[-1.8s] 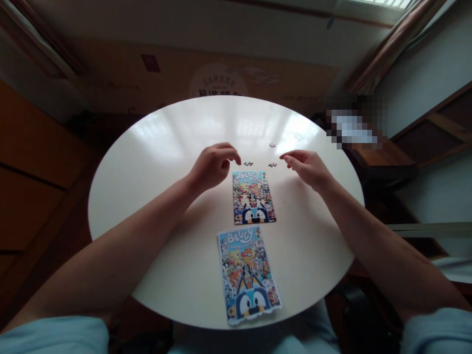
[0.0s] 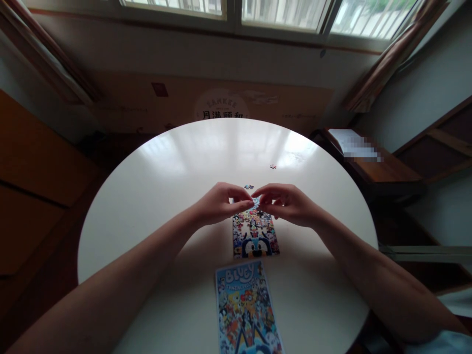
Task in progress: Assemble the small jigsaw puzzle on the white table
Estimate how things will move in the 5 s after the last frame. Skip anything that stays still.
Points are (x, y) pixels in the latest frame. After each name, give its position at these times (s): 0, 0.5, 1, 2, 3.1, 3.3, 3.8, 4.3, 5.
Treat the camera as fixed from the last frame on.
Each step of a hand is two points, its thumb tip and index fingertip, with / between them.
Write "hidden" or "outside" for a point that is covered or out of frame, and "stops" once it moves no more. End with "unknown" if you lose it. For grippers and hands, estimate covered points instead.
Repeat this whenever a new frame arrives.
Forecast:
small jigsaw piece: (255, 202) (253, 209) (255, 209) (244, 230) (247, 228) hidden hidden hidden hidden
small dark jigsaw piece: (249, 187) (249, 187) (249, 187) (249, 187) (249, 187) (249, 187) (247, 187) (246, 188) (254, 200)
left hand: (253, 206)/(252, 209) (254, 215)/(251, 220) (251, 211)/(247, 215) (239, 230)/(233, 226) (241, 229)/(231, 226) (241, 228)/(230, 226) (237, 198)/(224, 204) (243, 190)/(243, 192) (250, 200)/(247, 205)
right hand: (260, 210)/(251, 202) (254, 215)/(251, 203) (261, 216)/(260, 213) (253, 233)/(248, 237) (260, 232)/(253, 235) (258, 223)/(250, 225) (252, 189)/(249, 188) (250, 190)/(247, 187) (253, 194)/(254, 193)

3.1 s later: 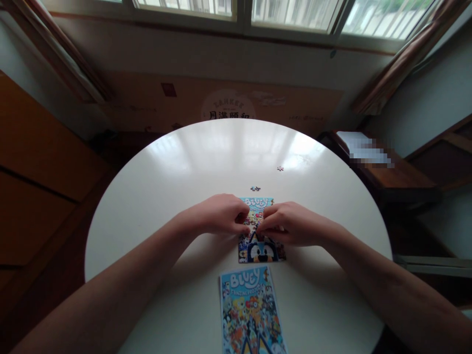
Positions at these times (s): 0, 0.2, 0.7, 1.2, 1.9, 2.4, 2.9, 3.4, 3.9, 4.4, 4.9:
small dark jigsaw piece: (255, 189) (255, 189) (253, 189) (253, 190) (262, 203) (267, 216) (262, 234) (265, 232) hidden hidden hidden
small colorful jigsaw piece: (280, 168) (280, 168) (280, 168) (280, 168) (280, 168) (280, 168) (280, 168) (280, 168) (280, 169) (274, 175) (260, 205)
left hand: (247, 232)/(236, 228) (247, 231)/(236, 228) (243, 200)/(230, 205) (250, 192)/(250, 194) (258, 203)/(254, 207) (259, 209)/(256, 211) (254, 229)/(257, 230) (253, 234)/(263, 240) (256, 233)/(264, 237) (252, 191)/(254, 191) (258, 209)/(255, 208)
right hand: (266, 236)/(259, 238) (264, 227)/(256, 228) (258, 191)/(256, 189) (257, 192)/(254, 188) (261, 196)/(262, 195) (270, 221)/(264, 221) (272, 237)/(267, 242) (279, 233)/(268, 233) (282, 172)/(279, 169) (273, 178)/(277, 175) (258, 210)/(261, 200)

